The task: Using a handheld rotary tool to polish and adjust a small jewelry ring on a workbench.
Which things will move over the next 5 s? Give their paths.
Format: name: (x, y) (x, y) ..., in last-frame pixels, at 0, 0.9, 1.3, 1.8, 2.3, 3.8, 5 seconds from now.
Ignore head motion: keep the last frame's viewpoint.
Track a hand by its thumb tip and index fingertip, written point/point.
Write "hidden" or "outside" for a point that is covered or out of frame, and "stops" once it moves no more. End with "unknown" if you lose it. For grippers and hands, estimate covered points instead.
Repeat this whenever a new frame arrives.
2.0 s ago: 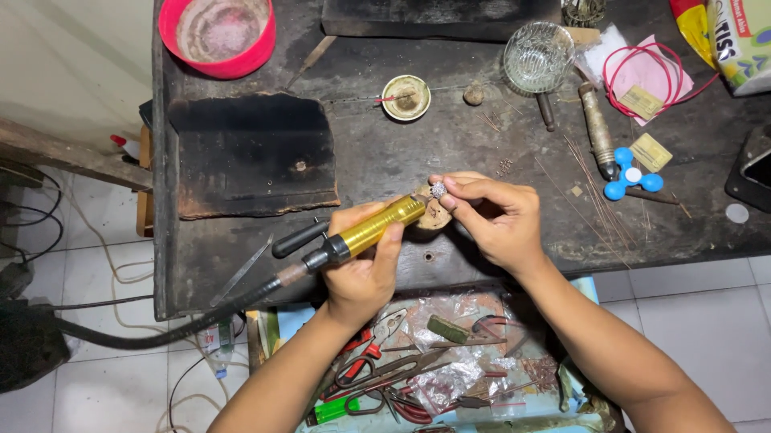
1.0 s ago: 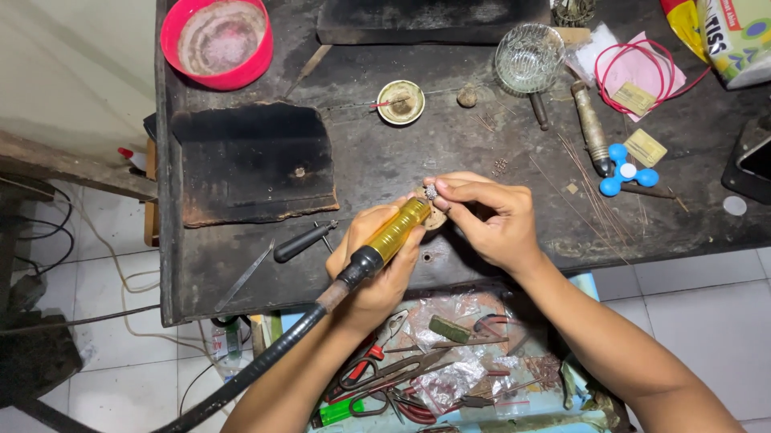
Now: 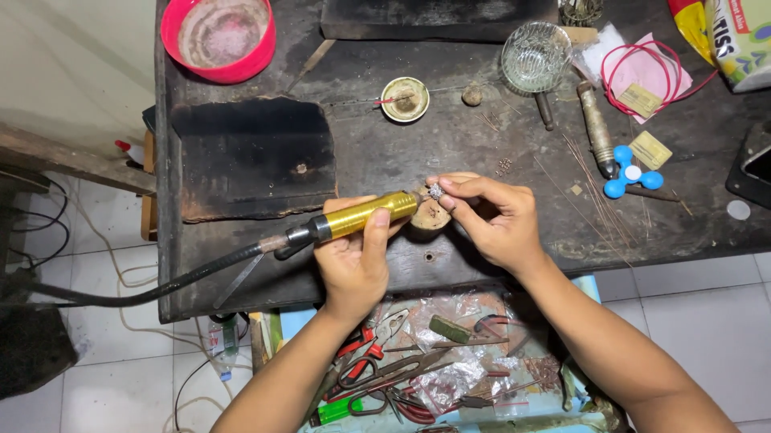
gold rotary tool handpiece: (361, 216) (379, 230) (395, 239) (378, 243) (400, 259) (400, 256) (374, 250)
silver jeweled cluster ring: (435, 190) (435, 192) (436, 193) (436, 192) (437, 193) (435, 193) (486, 214)
left hand: (387, 212)/(378, 201) (409, 225)/(388, 209) (427, 230)/(402, 216) (407, 235)/(386, 223) (424, 251)/(401, 235) (429, 246)/(406, 230) (398, 246)/(381, 231)
right hand: (440, 196)/(439, 189) (439, 196)/(439, 191) (438, 197)/(438, 192) (439, 197)/(440, 188) (439, 201)/(444, 191) (437, 201)/(440, 195) (482, 220)/(485, 201)

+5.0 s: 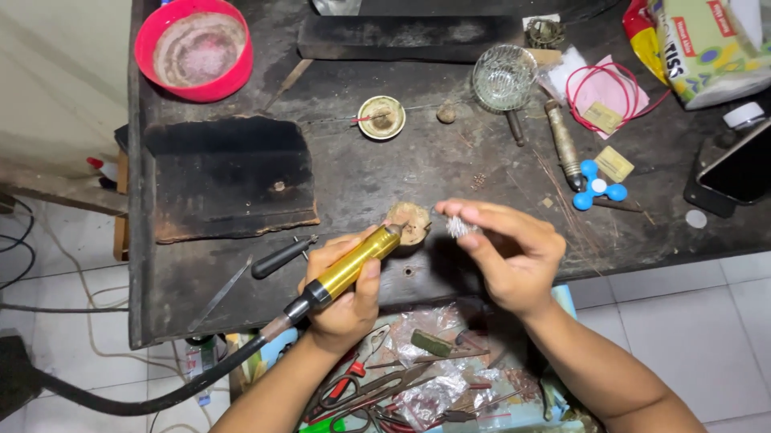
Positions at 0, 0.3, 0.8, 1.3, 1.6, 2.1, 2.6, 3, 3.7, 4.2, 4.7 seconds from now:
gold rotary tool handpiece: (352, 265) (355, 266) (356, 264) (351, 254) (352, 250) (348, 247) (349, 243) (348, 243) (346, 240) (344, 237) (351, 241)
silver jeweled cluster ring: (459, 226) (471, 263) (476, 279) (435, 196) (417, 199) (415, 203) stops
left hand: (375, 260)/(358, 246) (379, 262)/(360, 248) (381, 261)/(362, 247) (377, 248)/(358, 236) (373, 246)/(355, 234) (371, 242)/(353, 231) (372, 239)/(354, 228) (374, 240)/(355, 229) (368, 238)/(348, 226) (367, 233)/(349, 221) (377, 239)/(358, 224)
right hand: (455, 232)/(458, 213) (472, 280)/(477, 253) (480, 302)/(481, 268) (438, 201)/(437, 185) (414, 207)/(419, 185) (415, 210)/(416, 188) (415, 210)/(419, 192) (410, 210)/(417, 200) (414, 209)/(417, 204) stops

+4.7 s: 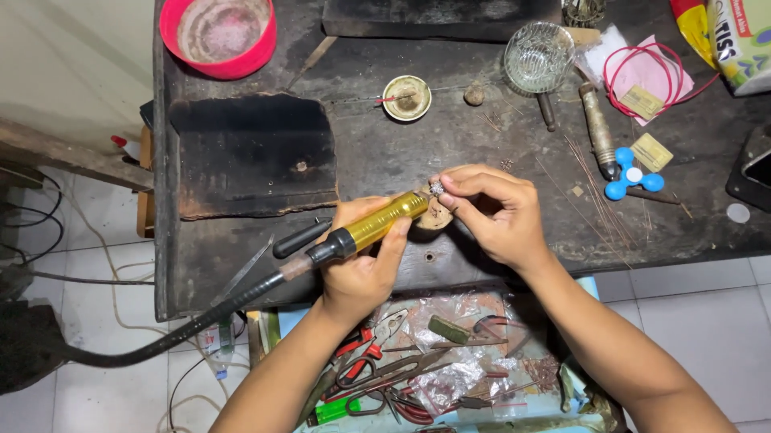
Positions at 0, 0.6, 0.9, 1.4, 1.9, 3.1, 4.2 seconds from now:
gold rotary tool handpiece: (377, 224) (397, 236) (386, 234) (367, 230) (377, 229) (364, 220) (366, 220)
silver jeweled cluster ring: (437, 188) (437, 189) (439, 189) (439, 186) (439, 186) (492, 273) (484, 273)
left hand: (404, 222)/(384, 207) (425, 232)/(403, 217) (410, 231)/(388, 217) (386, 228)/(368, 216) (406, 226)/(385, 211) (384, 220)/(377, 201) (384, 221)/(378, 202)
right hand: (439, 194)/(443, 193) (439, 194)/(444, 195) (438, 195)/(444, 191) (442, 194)/(448, 181) (440, 195)/(443, 179) (515, 272)/(484, 258) (507, 271)/(479, 257)

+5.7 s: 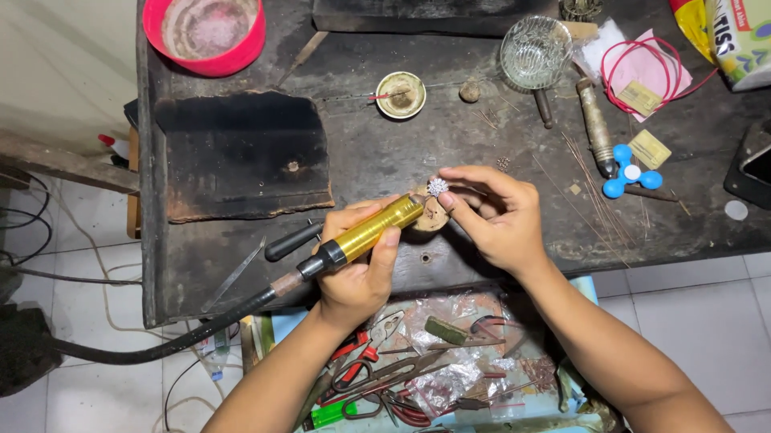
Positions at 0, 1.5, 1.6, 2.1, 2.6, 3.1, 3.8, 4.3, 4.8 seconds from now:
gold rotary tool handpiece: (370, 231) (373, 224) (374, 224) (379, 225) (318, 197) (324, 234) (327, 247) stops
silver jeweled cluster ring: (437, 186) (435, 189) (435, 189) (435, 190) (445, 189) (474, 237) (472, 249) (477, 259) (458, 283)
left hand: (396, 228)/(378, 213) (401, 226)/(381, 207) (402, 224)/(381, 206) (407, 222)/(386, 205) (327, 185)/(339, 184) (318, 228)/(372, 229) (320, 239)/(379, 240) (316, 237)/(375, 242) (308, 239)/(361, 239)
right hand: (441, 195)/(444, 173) (440, 194)/(443, 193) (439, 194)/(443, 193) (438, 196)/(441, 195) (449, 194)/(452, 179) (478, 247)/(484, 230) (478, 261)/(485, 243) (481, 268)/(485, 250) (463, 291)/(461, 276)

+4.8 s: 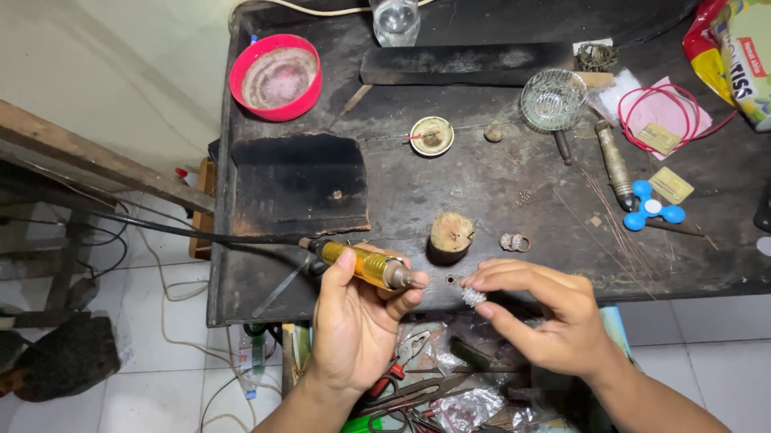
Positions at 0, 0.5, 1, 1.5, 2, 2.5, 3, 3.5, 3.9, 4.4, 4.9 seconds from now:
gold rotary tool handpiece: (359, 263) (358, 265) (359, 267) (377, 278) (382, 295) stops
silver jeweled cluster ring: (473, 296) (471, 299) (466, 280) (476, 277) stops
left hand: (347, 254)/(391, 257) (345, 256)/(386, 260) (346, 256)/(388, 259) (370, 269)/(405, 274) (378, 287)/(408, 294) (381, 291)/(405, 294) (380, 292)/(402, 295) (385, 293)/(405, 301) (386, 293)/(411, 298) (387, 290)/(408, 294) (387, 289)/(414, 297)
right hand: (479, 305)/(477, 291) (478, 308)/(473, 293) (468, 284)/(462, 276) (485, 312)/(489, 306) (468, 347)/(467, 348) (470, 351)/(470, 358) (468, 356)/(467, 360) (471, 362)/(467, 363) (471, 363)/(471, 370) stops

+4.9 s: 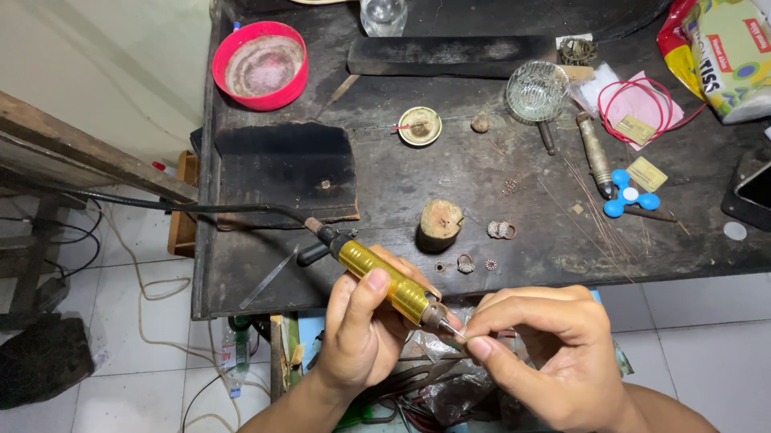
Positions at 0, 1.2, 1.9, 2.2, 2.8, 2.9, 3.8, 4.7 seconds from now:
gold rotary tool handpiece: (383, 280) (385, 282) (343, 249) (368, 225) (378, 223) stops
left hand: (384, 271)/(410, 279) (384, 274)/(406, 287) (342, 241)/(368, 243) (369, 218)/(391, 226) (383, 216)/(400, 223) (384, 216)/(403, 223) (382, 216)/(403, 226) (378, 219)/(399, 227)
right hand: (470, 340)/(467, 348) (473, 336)/(473, 344) (560, 292)/(558, 301) (575, 327)/(572, 332) (563, 363)/(560, 355) (553, 382)/(546, 374) (542, 404)/(533, 395) (468, 386)/(452, 375)

